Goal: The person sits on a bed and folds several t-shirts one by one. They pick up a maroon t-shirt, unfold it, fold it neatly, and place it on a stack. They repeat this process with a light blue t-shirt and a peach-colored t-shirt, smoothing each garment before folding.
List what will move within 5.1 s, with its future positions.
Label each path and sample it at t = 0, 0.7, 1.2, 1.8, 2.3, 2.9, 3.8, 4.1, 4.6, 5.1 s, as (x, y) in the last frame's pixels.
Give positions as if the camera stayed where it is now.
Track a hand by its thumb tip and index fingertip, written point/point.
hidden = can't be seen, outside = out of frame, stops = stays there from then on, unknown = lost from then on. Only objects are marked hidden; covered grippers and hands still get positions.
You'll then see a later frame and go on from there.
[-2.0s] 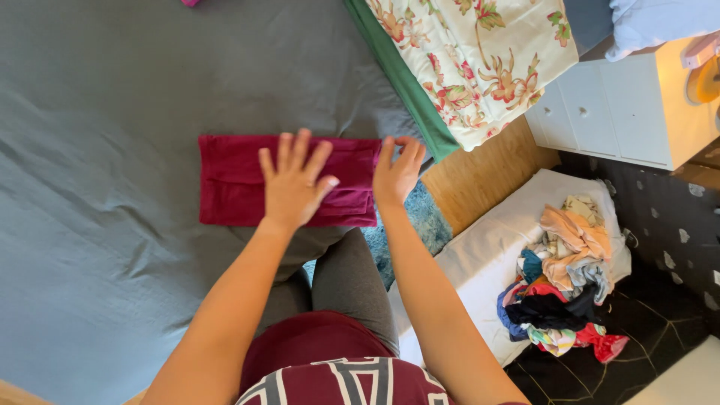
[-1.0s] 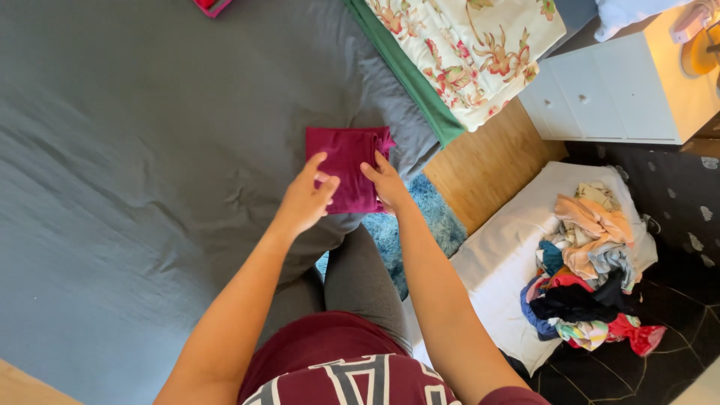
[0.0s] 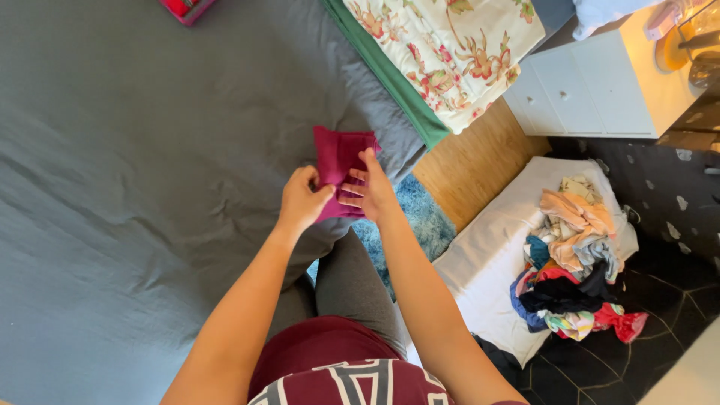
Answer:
maroon t-shirt: (342, 169) (323, 146) (322, 161) (333, 170) (329, 165) outside outside outside outside hidden
left hand: (333, 192)/(317, 189) (316, 217)/(319, 205) (270, 159)/(248, 144) (282, 150)/(277, 132) (304, 178)/(286, 177) outside (232, 26)/outside (261, 75)/(262, 59) (456, 265)/(452, 254) outside
right hand: (369, 148)/(362, 154) (385, 159)/(389, 154) (348, 134)/(362, 120) (358, 123)/(359, 102) (348, 157)/(363, 159) outside outside (340, 16)/(324, 12) (501, 266)/(509, 261) outside

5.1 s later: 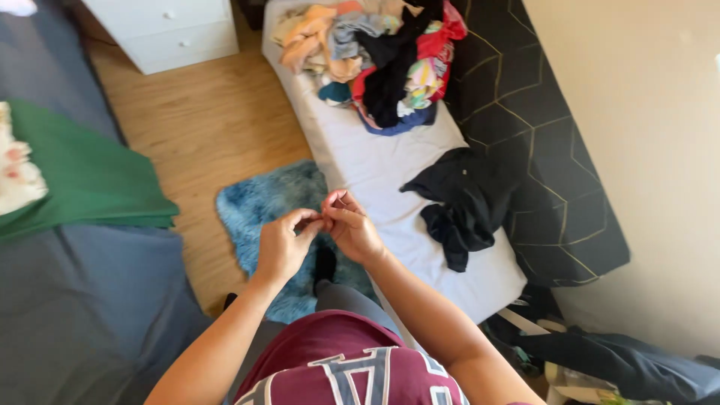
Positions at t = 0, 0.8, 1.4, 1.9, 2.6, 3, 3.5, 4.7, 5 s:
light blue t-shirt: (352, 34) (352, 34) (352, 34) (352, 34) (351, 35) outside outside (361, 5) (373, 55)
left hand: (327, 225)/(320, 218) (378, 82)/(372, 81) (347, 15)/(342, 27) (341, 4)/(342, 7) (344, 50)/(340, 50) outside outside outside outside
right hand: (330, 209)/(333, 201) (396, 60)/(388, 60) (372, 14)/(384, 3) (363, 17)/(367, 8) outside (371, 20)/(373, 11) outside outside (381, 60)/(380, 36)

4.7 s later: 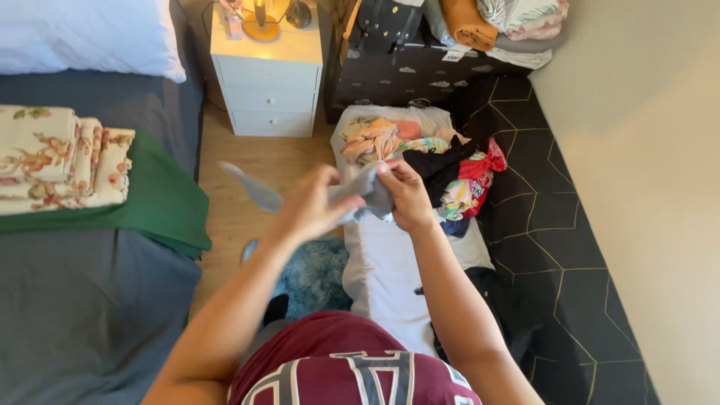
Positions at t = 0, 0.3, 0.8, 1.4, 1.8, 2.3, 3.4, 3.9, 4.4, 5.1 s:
light blue t-shirt: (360, 191) (365, 230) (360, 289) (358, 273) (371, 244) (337, 268) (312, 247) (345, 254) (341, 264) (335, 268)
left hand: (357, 203)/(338, 181) (365, 188)/(356, 193) (382, 246)/(358, 239) (357, 264)/(363, 243) (364, 261)/(369, 250) (315, 240)/(314, 226) (251, 206)/(251, 205) (341, 235)/(338, 222) (333, 239)/(331, 223) (337, 239)/(342, 238)
right hand: (378, 165)/(382, 168) (371, 237)/(379, 213) (357, 255)/(352, 238) (363, 264)/(357, 241) (414, 217)/(413, 204) (392, 262)/(371, 256) (377, 231)/(372, 230) (375, 232)/(369, 216) (371, 253)/(379, 247) (370, 258)/(369, 248)

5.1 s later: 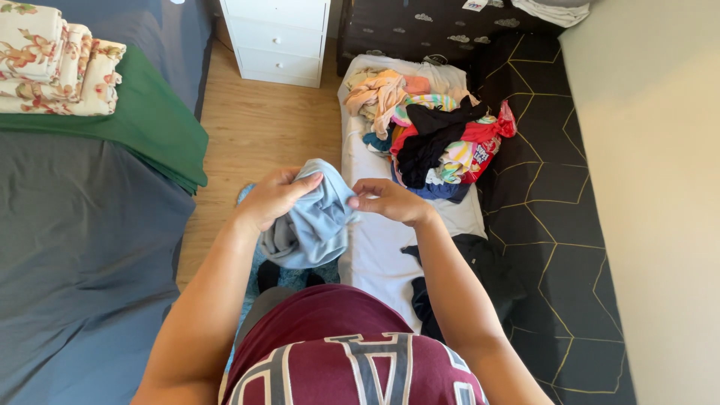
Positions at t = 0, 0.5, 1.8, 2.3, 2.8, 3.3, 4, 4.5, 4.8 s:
light blue t-shirt: (313, 216) (325, 209) (345, 204) (340, 196) (332, 214) (325, 226) (318, 217) (350, 209) (370, 187)
left hand: (314, 182)/(320, 182) (317, 192)/(308, 172) (333, 215)/(319, 191) (312, 205)/(301, 185) (308, 228)/(303, 211) (296, 251)/(291, 238) (286, 208)/(284, 195) (315, 216)/(303, 213) (277, 238)/(277, 233)
right hand: (346, 206)/(349, 198) (370, 167)/(358, 155) (355, 168)/(357, 165) (375, 181)/(368, 172) (367, 192)/(363, 186) (354, 205)/(350, 197) (359, 191)/(348, 181) (368, 169)/(354, 172) (441, 154)/(406, 150)

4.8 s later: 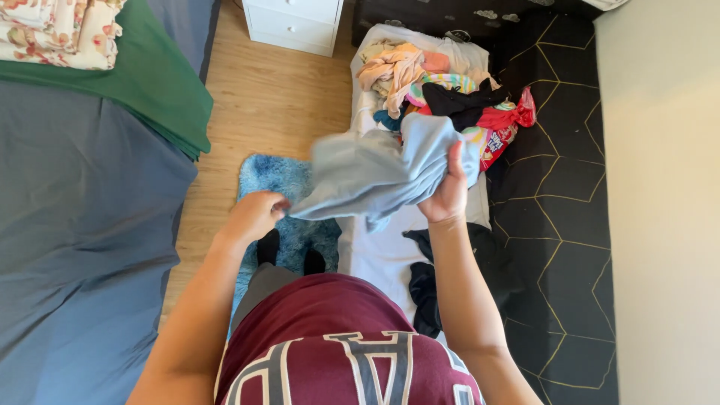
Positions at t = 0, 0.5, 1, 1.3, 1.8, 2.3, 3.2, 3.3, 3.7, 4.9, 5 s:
light blue t-shirt: (382, 171) (352, 200) (298, 199) (266, 198) (242, 198) (190, 179) (233, 191) (216, 190) (228, 177) (158, 155) (142, 147)
left hand: (283, 215)/(283, 210) (334, 169)/(336, 183) (299, 203)/(298, 170) (226, 165)/(228, 166) (136, 190)/(137, 180) (55, 182)/(53, 175) (104, 193)/(110, 182) (78, 186)/(90, 174) (93, 162)/(111, 171) outside outside
right hand: (461, 143)/(424, 136) (387, 184)/(379, 180) (333, 170)/(354, 163) (302, 188)/(298, 190) (320, 169)/(322, 161) (300, 167)/(299, 156) (343, 170)/(331, 168) (341, 159)/(336, 156) (343, 163)/(346, 156) (346, 100)/(350, 104) (303, 95)/(295, 87)

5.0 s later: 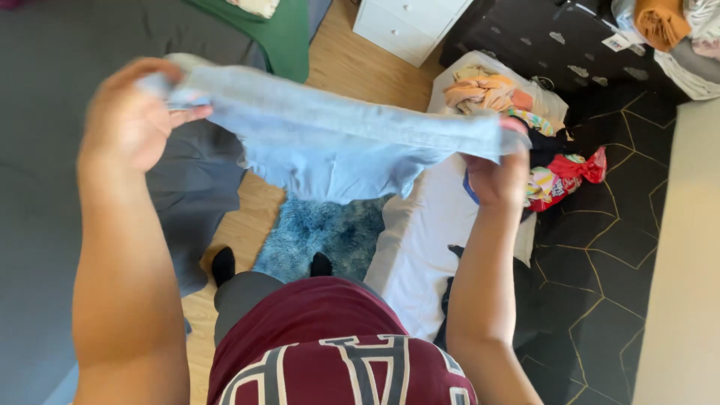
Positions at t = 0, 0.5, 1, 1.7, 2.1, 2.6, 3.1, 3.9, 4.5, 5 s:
light blue t-shirt: (338, 133) (194, 22) (41, 105) (10, 169) (64, 175) (66, 194) outside (38, 108) (72, 119) (63, 129)
left hand: (159, 99)/(168, 75) outside outside outside (15, 251)/(15, 277) outside outside outside outside outside
right hand: (504, 132)/(493, 120) (338, 115)/(319, 83) (96, 212)/(104, 208) (41, 179)/(51, 173) (86, 94)/(97, 88) (141, 69)/(158, 67) outside (230, 88)/(238, 92) (256, 107)/(260, 96) (206, 97)/(212, 92)

